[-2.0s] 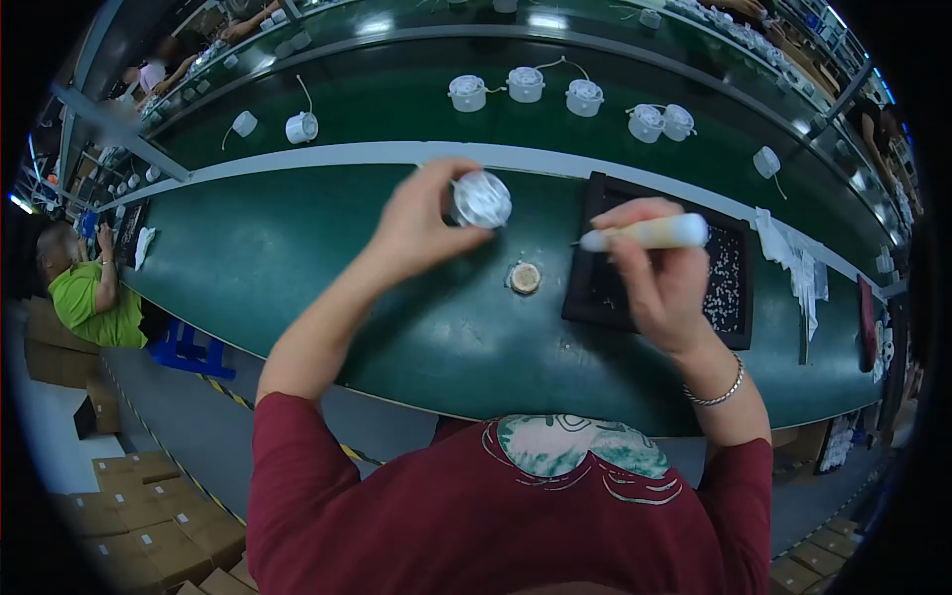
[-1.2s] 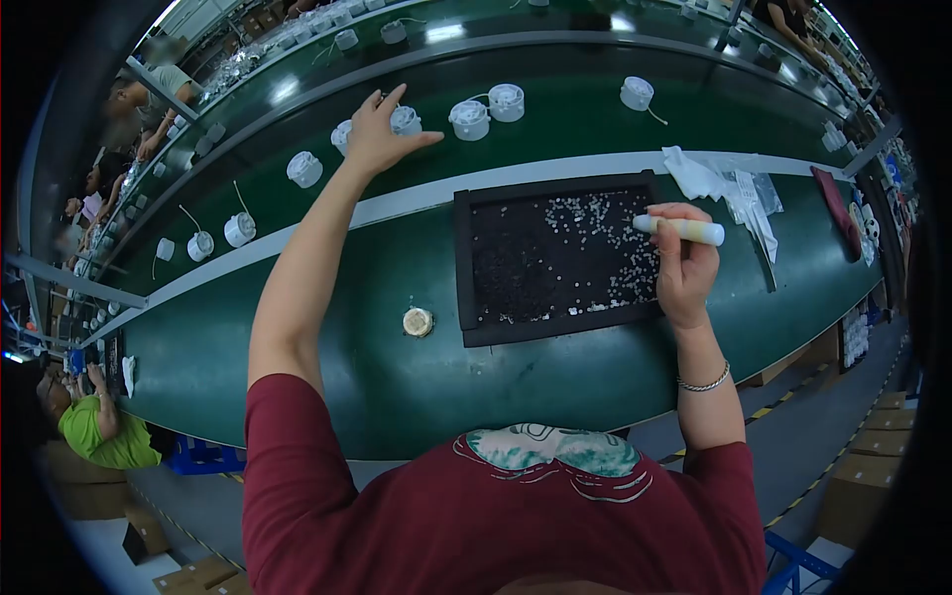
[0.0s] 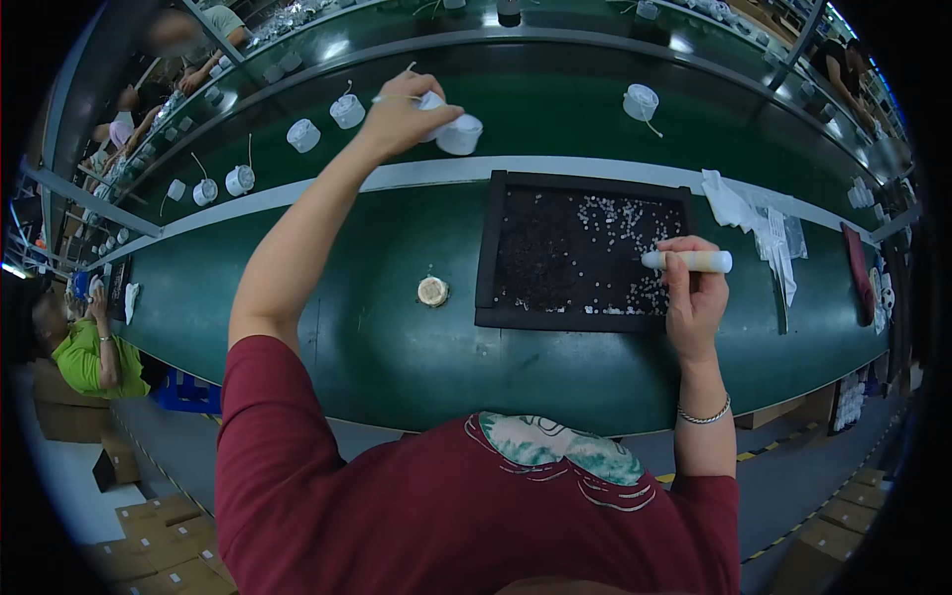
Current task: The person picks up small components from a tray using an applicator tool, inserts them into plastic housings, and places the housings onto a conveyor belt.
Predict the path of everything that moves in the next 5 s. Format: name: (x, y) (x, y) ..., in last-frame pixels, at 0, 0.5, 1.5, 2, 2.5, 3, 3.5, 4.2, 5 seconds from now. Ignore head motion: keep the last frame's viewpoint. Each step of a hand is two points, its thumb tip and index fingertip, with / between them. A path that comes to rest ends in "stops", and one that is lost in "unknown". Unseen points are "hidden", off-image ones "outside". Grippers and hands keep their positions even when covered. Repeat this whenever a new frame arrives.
white and cream applicator tool: (687, 260) (696, 259) (702, 256) (708, 260) (681, 269) (669, 268) (673, 268) (690, 254) (458, 244)
white round plastic housing: (460, 134) (388, 238) (388, 238) (388, 238) (388, 238) (388, 238) (373, 229) (367, 220) (428, 280)
white round plastic housing: (430, 110) (318, 258) stops
left hand: (453, 113)/(435, 105) (332, 256)/(316, 241) (574, 298)/(590, 261) (577, 275)/(604, 241) (552, 240)/(554, 233) (430, 220)/(423, 190) (391, 235)/(375, 187) (371, 228)/(356, 183) (447, 306)/(444, 256)
right hand: (669, 256)/(669, 250) (683, 255)/(682, 243) (706, 247)/(694, 238) (709, 251)/(696, 239) (664, 265)/(662, 256) (650, 265)/(649, 257) (659, 264)/(657, 258) (690, 242)/(677, 241) (432, 257)/(441, 245)

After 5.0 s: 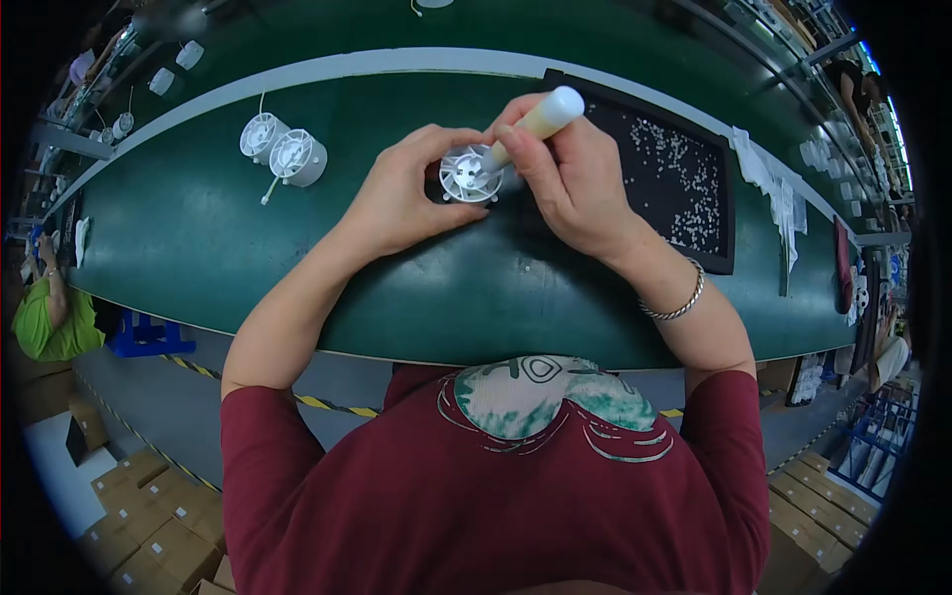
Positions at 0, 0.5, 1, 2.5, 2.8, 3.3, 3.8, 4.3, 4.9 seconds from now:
white and cream applicator tool: (530, 129) (476, 144) (757, 152) (727, 180) (726, 180) (738, 184) (721, 178) (689, 157) (512, 129)
white round plastic housing: (470, 174) (446, 169) (503, 12) (306, 22) stops
white round plastic housing: (299, 158) (299, 158) hidden (506, 101) (514, 103) (545, 104) (522, 102) (506, 177) (476, 175)
left hand: (476, 213)/(477, 151) (474, 206)/(473, 145) (465, 36)/(496, 0) (492, 124)/(481, 73) (494, 124)/(484, 74) (513, 124)/(504, 74) (491, 126)/(479, 74) (485, 214)/(487, 150) (479, 217)/(482, 153)
right hand: (495, 140)/(501, 129) (436, 165)/(454, 134) (743, 138)/(732, 123) (769, 155)/(744, 177) (768, 154)/(744, 175) (771, 159)/(747, 181) (760, 144)/(735, 170) (746, 109)/(726, 141) (529, 48)/(533, 119)

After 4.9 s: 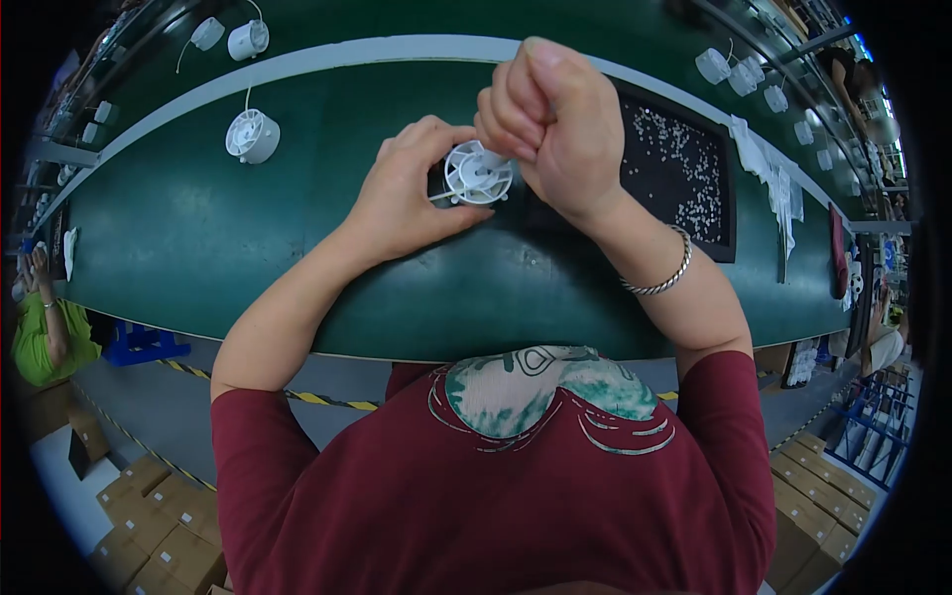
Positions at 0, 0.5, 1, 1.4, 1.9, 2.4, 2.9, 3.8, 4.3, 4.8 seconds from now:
white and cream applicator tool: (521, 126) (478, 131) (776, 205) (753, 179) (734, 159) (731, 166) (728, 166) stops
white round plastic housing: (478, 173) (423, 195) (392, 10) (172, 80) stops
white round plastic housing: (253, 137) (253, 137) (253, 137) (253, 137) (440, 113) (474, 102) stops
left hand: (478, 213)/(481, 147) (481, 207)/(471, 151) (407, 13)/outside (322, 96)/(327, 20) (458, 117)/(468, 77) (488, 104)/(492, 74) (488, 104)/(492, 76) (519, 88)/(535, 40) (693, 172)/(712, 167) (696, 180)/(708, 175)
right hand: (541, 40)/(542, 115) (444, 104)/(456, 147) (807, 179)/(774, 209) (801, 158)/(771, 178) (776, 140)/(749, 159) (769, 142)/(742, 165) (757, 137)/(734, 164) (767, 136)/(750, 163) (764, 151)/(763, 174) (758, 149)/(760, 173)

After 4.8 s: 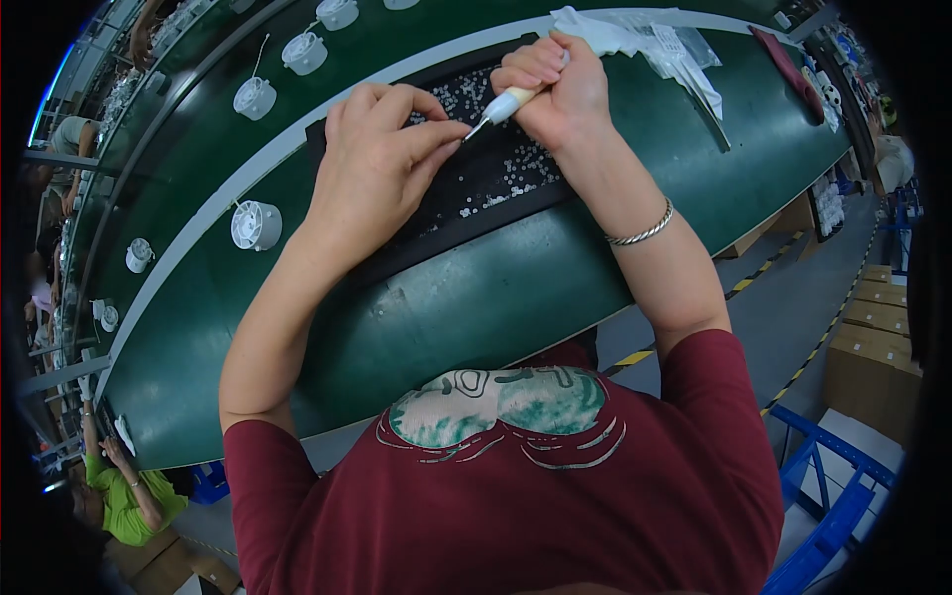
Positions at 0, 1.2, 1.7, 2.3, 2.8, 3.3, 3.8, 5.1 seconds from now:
white and cream applicator tool: (522, 91) (530, 86) (529, 87) (263, 201) (211, 292) (206, 304) (384, 146) (549, 78)
white round plastic housing: (256, 225) (256, 225) (254, 254) (254, 301) (262, 293) (239, 322) (169, 185) (154, 226)
white round plastic housing: hidden (320, 32) (320, 32) (320, 32) (320, 32) (320, 32) (320, 32) (259, 80)
white round plastic housing: hidden hidden (392, 3) (392, 3) (392, 3) (392, 3) (392, 3) (286, 77)
left hand: (446, 149)/(458, 130) (480, 156)/(470, 146) (303, 186)/(280, 149) (303, 311)/(268, 249) (315, 300)/(283, 250) (307, 302)/(275, 252) (207, 187)/(203, 127) (298, 96)/(276, 63)
right hand: (548, 31)/(563, 58) (558, 26)/(574, 57) (560, 20)/(576, 55) (224, 77)/(272, 148) (169, 249)/(213, 273) (178, 311)/(210, 310) (395, 75)/(425, 138) (581, 12)/(566, 70)

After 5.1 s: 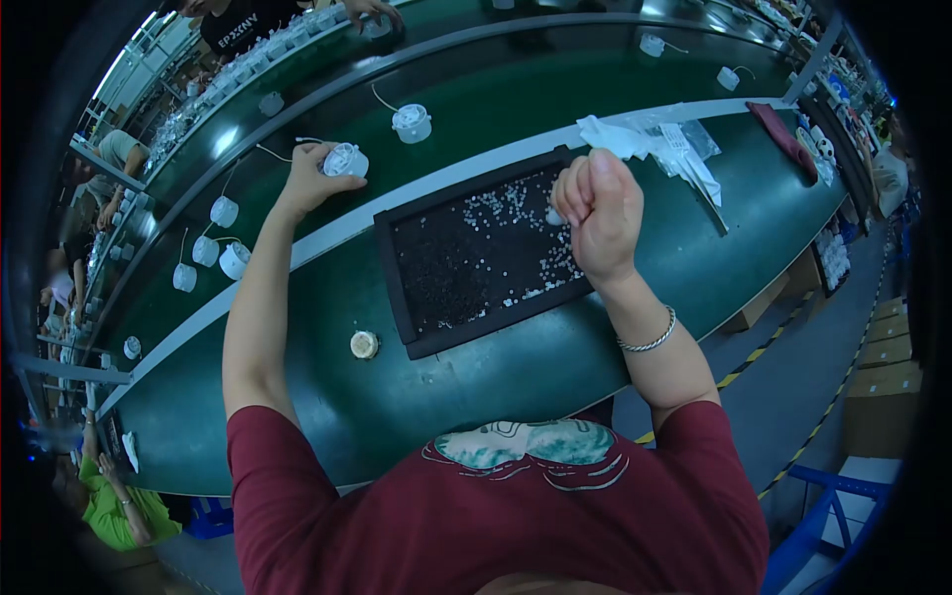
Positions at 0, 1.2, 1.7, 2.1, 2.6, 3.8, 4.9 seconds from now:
white and cream applicator tool: (574, 205) (525, 248) (517, 249) (514, 249) (519, 247) (325, 331) (496, 258)
white round plastic housing: (312, 155) hidden hidden hidden hidden (236, 361) (236, 361)
white round plastic housing: (345, 162) hidden hidden hidden hidden (237, 371) (237, 371)
white round plastic housing: (412, 123) (366, 151) (345, 154) (332, 227) (307, 258) (364, 331) (319, 202)
left hand: (359, 185)/(338, 148) (360, 161)/(361, 123) (348, 161)/(345, 126) (339, 237)/(329, 193) (316, 276)/(302, 233) (375, 359)/(354, 315) (307, 225)/(312, 180)
right hand: (599, 151)/(587, 197) (542, 191)/(543, 235) (527, 197)/(535, 240) (531, 197)/(536, 239) (542, 188)/(544, 232) (297, 276)/(333, 309) (488, 209)/(506, 259)

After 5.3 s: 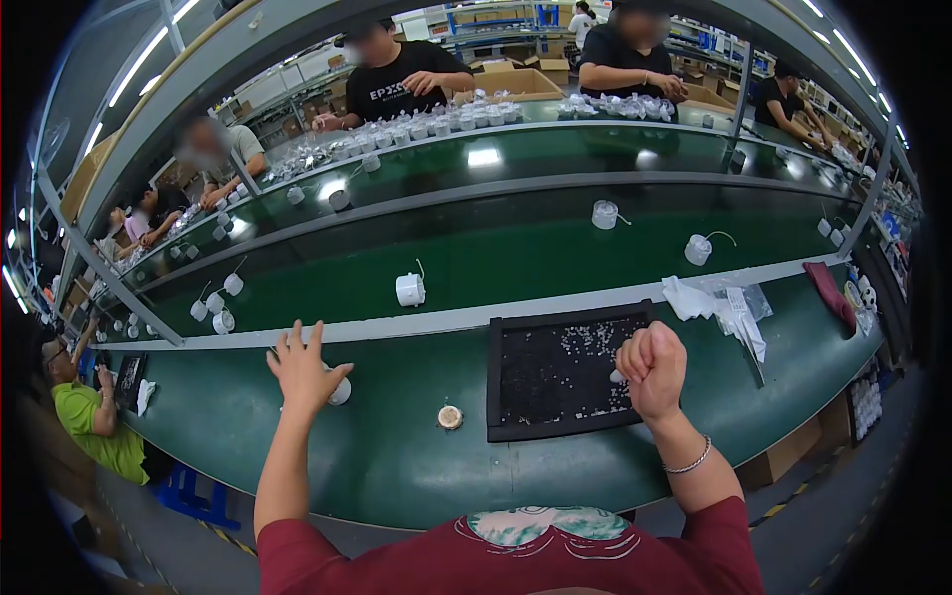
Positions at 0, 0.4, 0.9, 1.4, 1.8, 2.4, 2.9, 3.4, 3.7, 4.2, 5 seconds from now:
white and cream applicator tool: (632, 367) (553, 347) (609, 367) (469, 475) (410, 502) (353, 523) (381, 510) (494, 485) (603, 442) (686, 381) (642, 330)
white round plastic housing: (338, 390) (337, 368) (337, 350) (374, 358) stops
white round plastic housing: (698, 250) (698, 250) (698, 250) (698, 250) (698, 250) (698, 250) (698, 250) (698, 250) (698, 250) (698, 250) (499, 356)
left hand: (347, 370)/(318, 326) (352, 387)/(348, 341) (346, 365)/(342, 326) (665, 505)/(735, 406) unknown
right hand: (658, 325)/(649, 361) (508, 332)/(509, 309) (590, 332)/(581, 331) (431, 466)/(435, 475) (367, 450)/(370, 459) (340, 459)/(345, 466) (330, 463)/(338, 469) (368, 481)/(377, 486) (575, 410)/(575, 425) (701, 320)/(692, 340) (656, 293)/(643, 306)

